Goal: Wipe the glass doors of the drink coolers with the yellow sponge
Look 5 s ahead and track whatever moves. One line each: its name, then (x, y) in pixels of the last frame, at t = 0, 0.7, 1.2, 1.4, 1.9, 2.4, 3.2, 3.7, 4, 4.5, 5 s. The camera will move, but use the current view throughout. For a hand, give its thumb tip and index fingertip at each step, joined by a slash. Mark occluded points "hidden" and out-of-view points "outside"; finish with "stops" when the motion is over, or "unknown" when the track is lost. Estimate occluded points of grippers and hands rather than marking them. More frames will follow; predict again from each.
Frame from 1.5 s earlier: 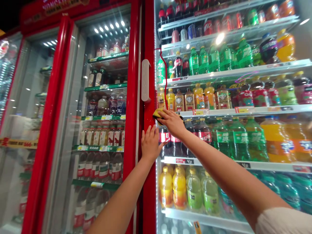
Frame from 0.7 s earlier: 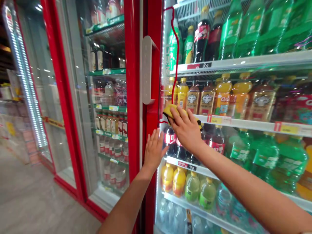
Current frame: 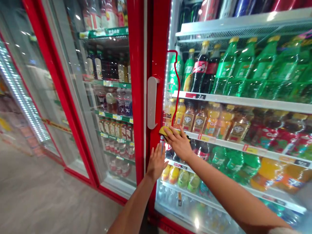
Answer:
yellow and black sponge: (165, 132) (181, 138) (204, 144) (201, 132) (228, 140) (258, 143) (294, 166) outside outside outside outside
left hand: (168, 160)/(165, 145) (166, 153)/(166, 137) (183, 146)/(185, 130) (189, 146)/(190, 129) (201, 149)/(207, 132) (216, 151)/(224, 135) (253, 162)/(275, 150) (287, 165)/outside (295, 162)/outside (298, 159)/outside (282, 144)/outside
right hand: (169, 143)/(164, 138) (181, 146)/(176, 139) (205, 151)/(198, 144) (207, 144)/(200, 137) (234, 156)/(225, 142) (262, 161)/(260, 141) (296, 181)/(301, 162) outside outside outside outside

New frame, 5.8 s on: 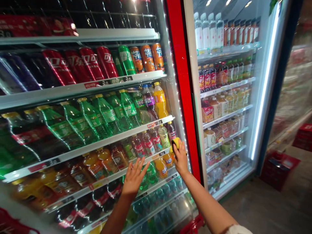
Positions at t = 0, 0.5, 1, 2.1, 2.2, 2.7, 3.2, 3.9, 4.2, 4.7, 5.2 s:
yellow and black sponge: (175, 144) (166, 148) (155, 153) (124, 171) (120, 183) (103, 188) (81, 193) (59, 219) (40, 214) (41, 227) outside
left hand: (139, 175)/(149, 163) (142, 180)/(147, 166) (136, 182)/(140, 167) (99, 208)/(107, 190) (97, 210)/(104, 192) (77, 226)/(85, 206) outside/(59, 220) outside outside outside outside
right hand: (179, 156)/(174, 145) (170, 159)/(164, 149) (160, 164)/(151, 155) (132, 181)/(119, 175) (129, 189)/(115, 187) (112, 196)/(96, 194) (90, 202)/(70, 200) (69, 224)/(52, 227) (49, 224)/(32, 226) outside outside

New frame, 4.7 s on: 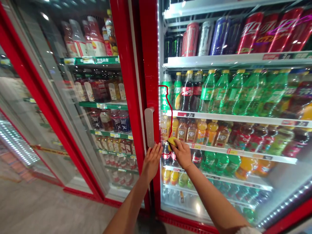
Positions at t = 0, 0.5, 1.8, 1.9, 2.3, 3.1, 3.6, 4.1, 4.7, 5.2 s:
yellow and black sponge: (172, 142) (165, 142) (162, 136) (162, 129) (161, 107) (153, 133) (150, 116) (148, 114) (151, 133) (150, 140)
left hand: (157, 158)/(163, 147) (148, 156)/(155, 148) (155, 151)/(155, 139) (156, 149)/(156, 136) (156, 137)/(154, 123) (152, 150)/(153, 138) (153, 150)/(152, 137) (153, 152)/(151, 139) (147, 146)/(148, 134) (148, 152)/(150, 140)
right hand: (173, 149)/(170, 147) (165, 149)/(162, 145) (163, 141)/(159, 138) (164, 134)/(160, 131) (162, 114)/(158, 109) (157, 138)/(151, 134) (150, 125)/(146, 122) (149, 122)/(146, 120) (155, 139)/(147, 134) (154, 144)/(149, 141)

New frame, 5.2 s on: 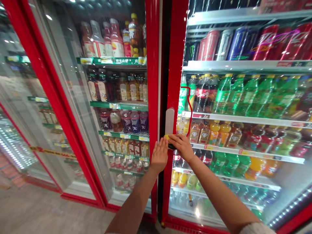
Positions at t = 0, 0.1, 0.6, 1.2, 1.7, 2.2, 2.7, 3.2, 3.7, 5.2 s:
yellow and black sponge: (169, 139) (170, 131) (170, 119) (171, 141) (182, 119) (187, 121) (201, 125) (210, 130) (216, 130) (237, 118)
left hand: (164, 151)/(168, 139) (164, 143)/(168, 131) (162, 133)/(168, 120) (167, 152)/(170, 141) (186, 129)/(183, 116) (191, 130)/(190, 118) (201, 135)/(206, 125) (209, 139)/(216, 131) (214, 139)/(222, 131) (240, 130)/(249, 119)
right hand: (173, 143)/(167, 139) (173, 134)/(168, 131) (174, 125)/(166, 121) (175, 144)/(170, 142) (188, 128)/(187, 116) (212, 134)/(208, 127) (228, 140)/(224, 131) (236, 151)/(236, 140) (239, 153)/(238, 139) (274, 152)/(264, 139)

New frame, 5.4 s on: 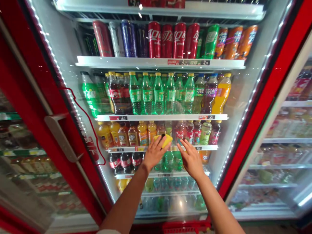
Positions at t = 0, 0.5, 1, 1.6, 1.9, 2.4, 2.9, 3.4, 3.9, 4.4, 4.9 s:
yellow and black sponge: (164, 140) (181, 136) (194, 130) (205, 130) (197, 134) (217, 137) (226, 142) (232, 133) (242, 108) (229, 118) (234, 101)
left hand: (161, 148)/(168, 141) (179, 146)/(187, 138) (193, 140)/(201, 131) (204, 140)/(213, 132) (196, 141)/(207, 135) (211, 144)/(224, 139) (220, 147)/(233, 144) (228, 143)/(242, 135) (237, 121)/(251, 108) (226, 128)/(238, 117) (230, 115)/(242, 101)
right hand: (187, 155)/(177, 143) (201, 155)/(192, 145) (214, 151)/(206, 142) (222, 152)/(213, 143) (226, 151)/(216, 144) (238, 150)/(228, 143) (245, 151)/(237, 144) (252, 147)/(245, 137) (252, 131)/(253, 117) (254, 133)/(257, 118) (254, 129)/(258, 114)

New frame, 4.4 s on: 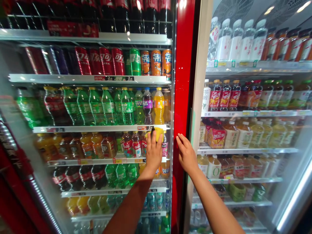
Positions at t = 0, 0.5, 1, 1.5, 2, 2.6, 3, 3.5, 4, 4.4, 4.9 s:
yellow and black sponge: (157, 134) (159, 118) (113, 133) (155, 123) (156, 120) (134, 125) (131, 122) (126, 129) (109, 136) (84, 143) (69, 138)
left hand: (158, 145)/(162, 134) (159, 131)/(163, 118) (123, 142)/(116, 130) (155, 137)/(159, 127) (156, 133)/(160, 121) (138, 139)/(138, 127) (133, 134)/(134, 123) (124, 139)/(127, 130) (108, 146)/(109, 137) (92, 151)/(84, 141) (81, 148)/(72, 136)
right hand: (183, 150)/(176, 135) (178, 145)/(171, 131) (171, 151)/(164, 137) (177, 152)/(171, 136) (175, 147)/(170, 130) (162, 150)/(156, 134) (153, 150)/(145, 134) (143, 152)/(132, 137) (128, 157)/(114, 141) (118, 162)/(100, 146) (111, 156)/(92, 142)

